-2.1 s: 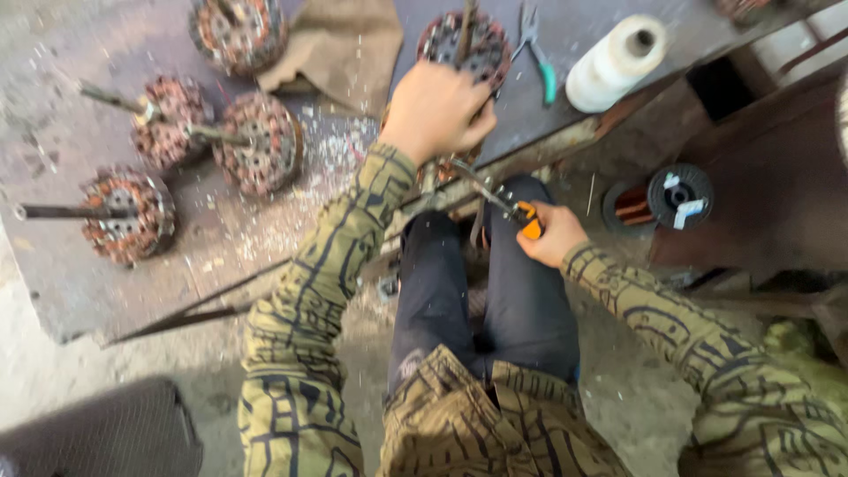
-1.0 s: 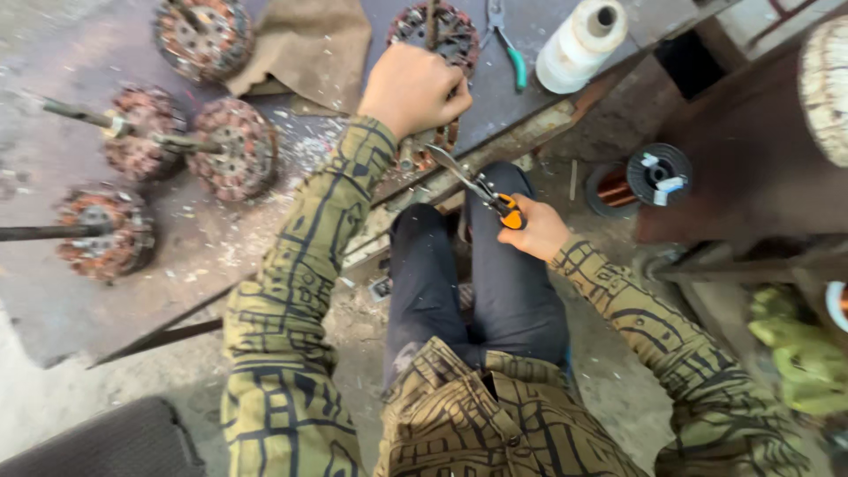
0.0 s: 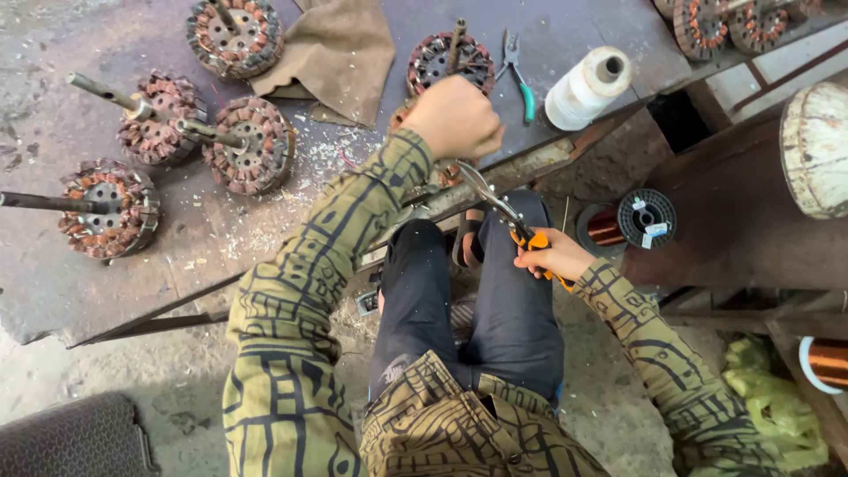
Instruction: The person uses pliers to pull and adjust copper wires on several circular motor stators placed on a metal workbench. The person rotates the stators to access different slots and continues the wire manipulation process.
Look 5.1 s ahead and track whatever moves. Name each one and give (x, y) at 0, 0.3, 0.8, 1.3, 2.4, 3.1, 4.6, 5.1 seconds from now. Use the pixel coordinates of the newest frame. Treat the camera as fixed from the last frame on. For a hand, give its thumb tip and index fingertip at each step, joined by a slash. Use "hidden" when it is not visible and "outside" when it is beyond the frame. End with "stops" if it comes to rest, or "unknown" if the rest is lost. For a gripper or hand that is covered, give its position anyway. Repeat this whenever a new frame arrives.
orange and black handled snips: (514, 221) (513, 225) (503, 225) (499, 230) (514, 220) (507, 211) (459, 277) (477, 303)
white-faced stator with copper coils: (431, 142) (429, 141) (425, 145) (427, 157) (441, 154) (421, 126) stops
left hand: (500, 126)/(467, 129) (504, 141)/(473, 137) (495, 154)/(480, 150) (501, 163)/(484, 159) (504, 156)/(482, 151) (451, 61)/(447, 57) (511, 313)/(487, 248) (516, 317)/(479, 275)
right hand: (516, 264)/(521, 259) (510, 257)/(516, 256) (506, 257)/(515, 248) (505, 242)/(518, 226) (525, 235)/(538, 227) (522, 239)/(529, 231) (465, 286)/(463, 264) (476, 304)/(493, 271)

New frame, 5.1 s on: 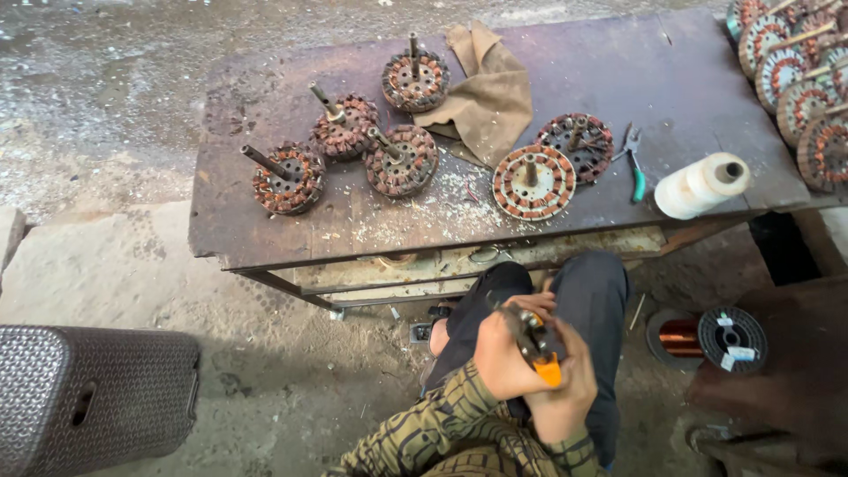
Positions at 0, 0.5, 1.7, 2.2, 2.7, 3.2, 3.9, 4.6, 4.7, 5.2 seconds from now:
orange and black handled snips: (534, 342) (567, 309) (579, 274) (588, 279) (595, 267) (577, 278) (550, 295) (542, 271) stops
left hand: (568, 363)/(544, 315) (541, 328)/(533, 270) (536, 190)/(545, 180) (542, 189)/(547, 171) (544, 191)/(553, 180) (542, 191)/(556, 159) (535, 175)/(547, 156) (526, 178)/(540, 160) (524, 182)/(538, 160) (519, 186)/(541, 157)
right hand: (531, 347)/(556, 321) (549, 362)/(554, 362) (584, 321)/(598, 327) (601, 320)/(607, 325) (595, 311)/(602, 314) (592, 327)/(601, 326) (568, 331)/(578, 330) (580, 330)/(578, 324) (584, 329)/(581, 320) (573, 328)/(582, 322)

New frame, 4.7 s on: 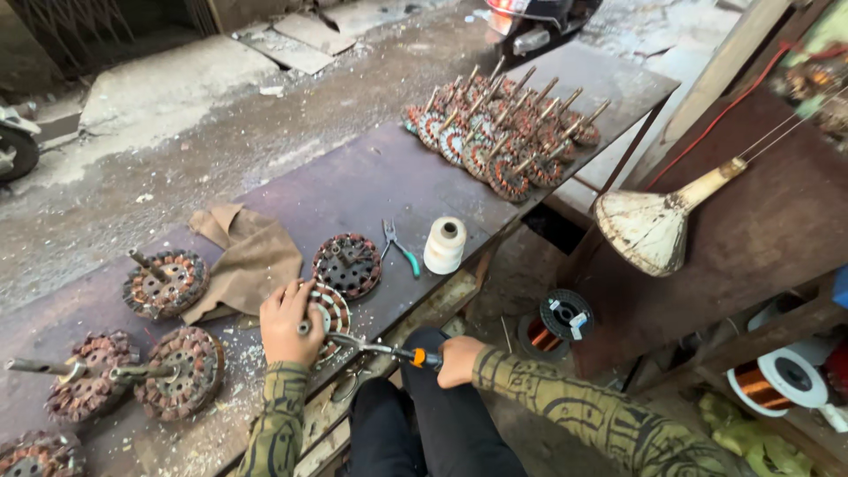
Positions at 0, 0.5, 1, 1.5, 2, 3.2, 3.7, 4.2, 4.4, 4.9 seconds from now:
orange and black handled snips: (391, 351) (390, 357) (392, 359) (398, 362) (393, 360) (398, 365) (409, 364) (398, 369) (391, 373) (425, 370)
right hand: (451, 372)/(448, 364) (442, 379)/(445, 369) (448, 388)/(446, 377) (444, 393)/(453, 381) (436, 385)/(444, 377) (448, 396)/(428, 383) (443, 402)/(452, 390) (426, 392)/(440, 384) (423, 402)/(432, 392) (464, 406)/(463, 399)

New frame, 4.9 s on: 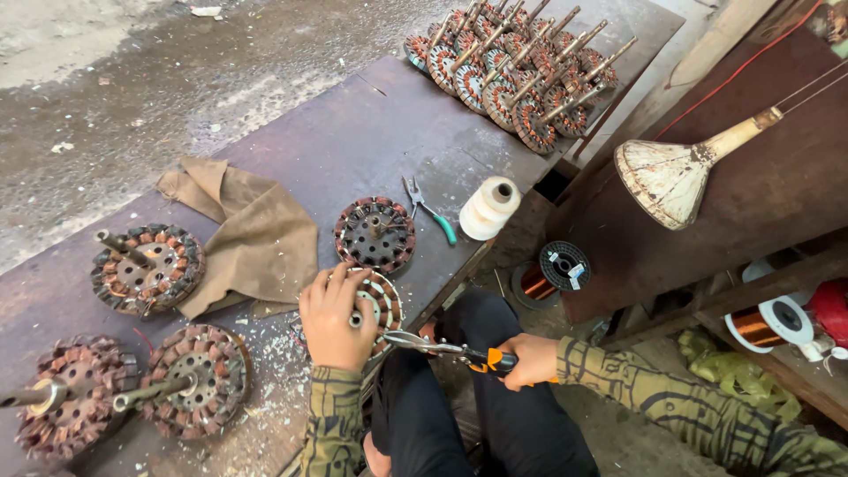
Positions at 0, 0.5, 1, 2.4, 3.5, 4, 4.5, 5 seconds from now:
orange and black handled snips: (464, 352) (460, 361) (450, 361) (449, 344) (458, 342) (476, 340) (478, 380) (500, 368)
left hand: (362, 297)/(365, 272) (388, 292)/(373, 274) (392, 296)/(372, 275) (386, 327)/(359, 308) (382, 360)/(372, 349) (522, 374)/(462, 347) (533, 390)/(499, 359) (566, 381)/(514, 348)
right hand: (512, 389)/(506, 380) (507, 393)/(506, 384) (483, 385)/(485, 375) (475, 382)/(479, 385) (480, 380)/(484, 380) (484, 376)/(476, 370) (491, 405)/(483, 381) (505, 397)/(494, 369)

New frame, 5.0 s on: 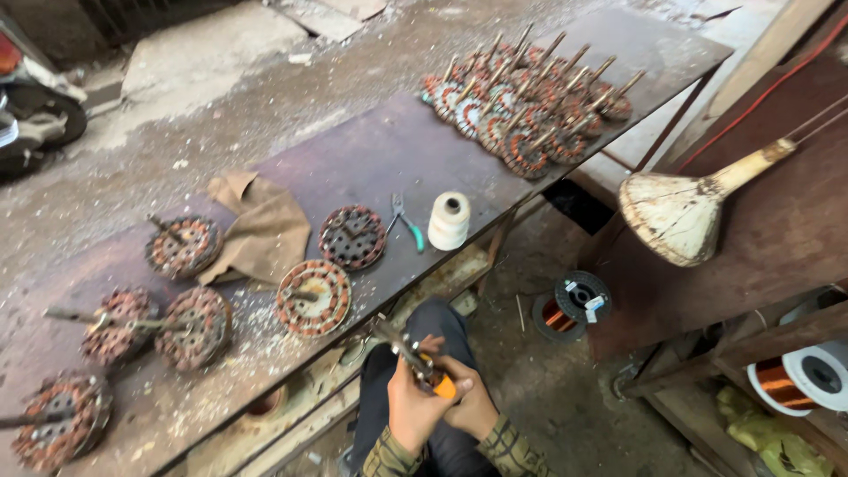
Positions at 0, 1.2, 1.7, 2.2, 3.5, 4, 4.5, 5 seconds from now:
orange and black handled snips: (421, 364) (401, 335) (386, 352) (382, 347) (409, 356) (405, 364) (405, 360) (417, 353)
white-faced stator with copper coils: (313, 298) (300, 300) (297, 309) stops
left hand: (466, 380)/(431, 346) (308, 342)/(303, 320) (308, 350)/(303, 329) (311, 351)/(304, 327) (309, 335)/(299, 329) (303, 332)/(294, 319) (302, 329)/(298, 317) (302, 306)/(258, 274)
right hand: (432, 396)/(425, 368) (431, 375)/(442, 363) (412, 392)/(418, 371) (406, 389)/(414, 378) (428, 391)/(437, 378) (427, 398)/(441, 388) (426, 391)/(439, 371) (433, 388)/(446, 391)

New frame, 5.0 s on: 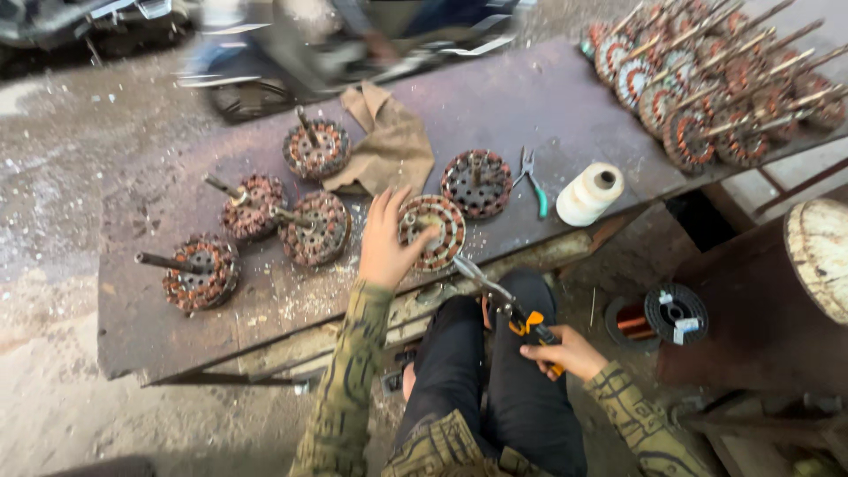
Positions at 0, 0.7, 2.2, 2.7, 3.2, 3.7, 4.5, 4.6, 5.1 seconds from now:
orange and black handled snips: (514, 310) (500, 315) (489, 311) (484, 312) (473, 320) (500, 313) (504, 312) (506, 316) (513, 314)
left hand: (435, 231)/(403, 188) (433, 211)/(435, 189) (431, 215)/(428, 212) (429, 210)/(425, 205) (423, 209)/(424, 198) (418, 208)/(418, 196) (428, 219)/(427, 191) (428, 220)/(429, 193) (440, 229)/(444, 199)
right hand: (524, 349)/(533, 355) (519, 348)/(529, 358) (511, 354)/(515, 341) (497, 355)/(499, 338) (493, 357)/(503, 348) (514, 351)/(521, 363) (515, 346)/(521, 359) stops

